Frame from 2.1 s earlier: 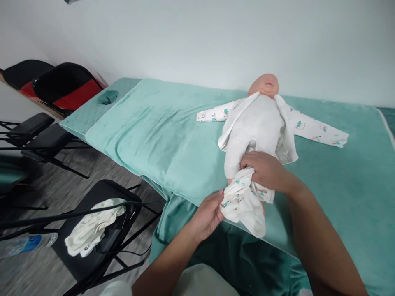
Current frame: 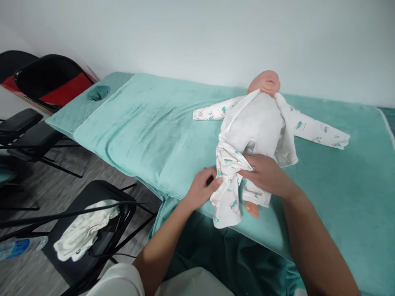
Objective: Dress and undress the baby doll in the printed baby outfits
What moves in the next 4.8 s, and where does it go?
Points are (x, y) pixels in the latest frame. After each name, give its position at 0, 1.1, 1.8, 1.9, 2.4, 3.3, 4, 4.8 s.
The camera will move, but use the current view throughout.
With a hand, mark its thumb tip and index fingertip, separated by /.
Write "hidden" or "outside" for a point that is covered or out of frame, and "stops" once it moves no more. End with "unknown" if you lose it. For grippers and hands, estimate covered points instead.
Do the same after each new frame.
white printed baby pants: (233, 181) (238, 164) (244, 167) (244, 167) (244, 167) (243, 164) (243, 162) (242, 155)
white printed baby jacket: (284, 125) (284, 125) (285, 124) (283, 124) (283, 126) (282, 112) stops
left hand: (224, 173)/(214, 181) (223, 146)/(221, 153) (230, 116)/(229, 114) (231, 112)/(231, 114) (211, 107)/(211, 109) (231, 133)/(229, 132) (231, 135)/(225, 138) (233, 120)/(228, 122)
right hand: (238, 169)/(247, 172) (248, 154)/(256, 160) (296, 135)/(299, 134) (292, 136)/(293, 137) (300, 139)/(304, 137) (270, 163)/(274, 158) (270, 150)/(278, 151) (275, 131)/(280, 130)

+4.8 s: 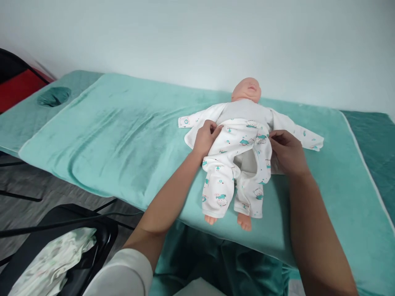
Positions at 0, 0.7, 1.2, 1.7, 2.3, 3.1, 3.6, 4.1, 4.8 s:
left hand: (221, 127)/(217, 129) (220, 128)/(218, 134) (220, 129)/(222, 138) (219, 128)/(222, 134) (225, 132)/(230, 127) (224, 131)/(229, 129) (224, 129)/(229, 128) (221, 125)/(225, 130) (222, 117)/(222, 119)
right hand: (264, 139)/(268, 137) (256, 145)/(264, 146) (251, 144)/(261, 138) (258, 139)/(262, 136) (258, 140)/(261, 135) (253, 143)/(257, 137) (256, 141)/(256, 137) (259, 137)/(261, 138) (267, 133)/(268, 130)

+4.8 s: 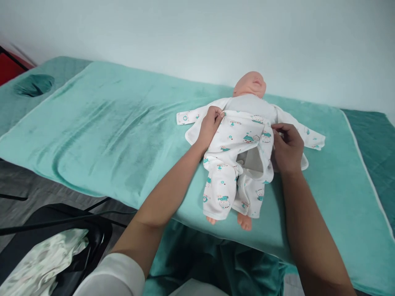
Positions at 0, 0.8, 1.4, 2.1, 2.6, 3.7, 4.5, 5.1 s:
white printed baby pants: (235, 161) (237, 158) (238, 158) (237, 154) (238, 154) (243, 152) stops
left hand: (224, 113)/(224, 115) (236, 103)/(232, 106) (237, 105)/(230, 108) (233, 99)/(232, 99) (227, 115)/(234, 103) (229, 130)/(223, 121) (231, 133)/(231, 128) (230, 130)/(232, 127)
right hand: (272, 130)/(272, 128) (265, 121)/(271, 122) (262, 112)/(264, 115) (257, 104)/(260, 105) (265, 114)/(258, 109) unknown

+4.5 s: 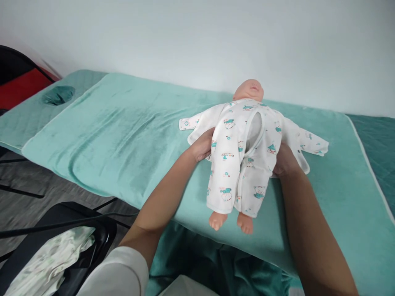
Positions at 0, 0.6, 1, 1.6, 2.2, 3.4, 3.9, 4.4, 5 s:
left hand: (231, 138)/(231, 133) (230, 135)/(232, 132) (231, 135)/(232, 134) (228, 135)/(231, 132) (228, 139)/(231, 134) (229, 127)/(232, 123) (231, 129)/(232, 120) (223, 133)/(228, 126) (216, 124)/(218, 126)
right hand: (262, 137)/(255, 134) (264, 132)/(259, 132) (262, 134)/(259, 131) (262, 134)/(259, 134) (267, 130)/(265, 132) (258, 134)/(258, 133) (260, 133)/(258, 132) (264, 131)/(265, 133) (267, 132)/(266, 126)

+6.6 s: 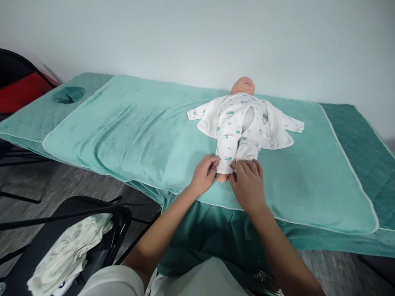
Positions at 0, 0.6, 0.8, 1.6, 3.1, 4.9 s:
white printed baby pants: (238, 134) (238, 144) (239, 143) (241, 141) (239, 141) (240, 137)
white printed baby jacket: (273, 123) (273, 123) (273, 123) (273, 123) (273, 123) (252, 132)
left hand: (214, 167)/(221, 162) (207, 184)/(211, 183) (215, 182)/(222, 177) (243, 181)/(243, 181) (225, 137)/(226, 135) (216, 109)/(216, 115)
right hand: (234, 173)/(229, 169) (236, 187)/(229, 186) (250, 185)/(246, 175) (256, 188)/(254, 187) (242, 151)/(241, 143) (259, 98)/(258, 99)

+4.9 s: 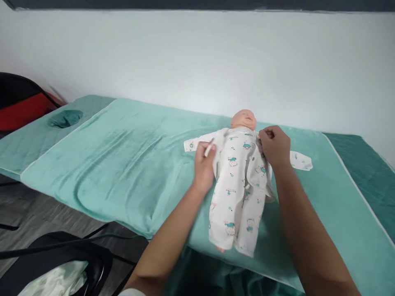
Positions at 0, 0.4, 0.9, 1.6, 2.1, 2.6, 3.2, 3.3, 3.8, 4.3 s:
white printed baby jacket: (254, 160) (248, 157) (245, 161) stops
left hand: (215, 150)/(215, 156) (241, 144)/(243, 147) (243, 130)/(244, 130) (248, 127)/(248, 128) (250, 128)/(249, 129) (245, 133)/(246, 127) stops
right hand: (262, 135)/(261, 136) (249, 134)/(255, 139) (255, 131)/(255, 132) (252, 131)/(251, 130) (247, 133)/(247, 131) (246, 138)/(247, 132) (245, 139)/(245, 132) (245, 139)/(244, 132) stops

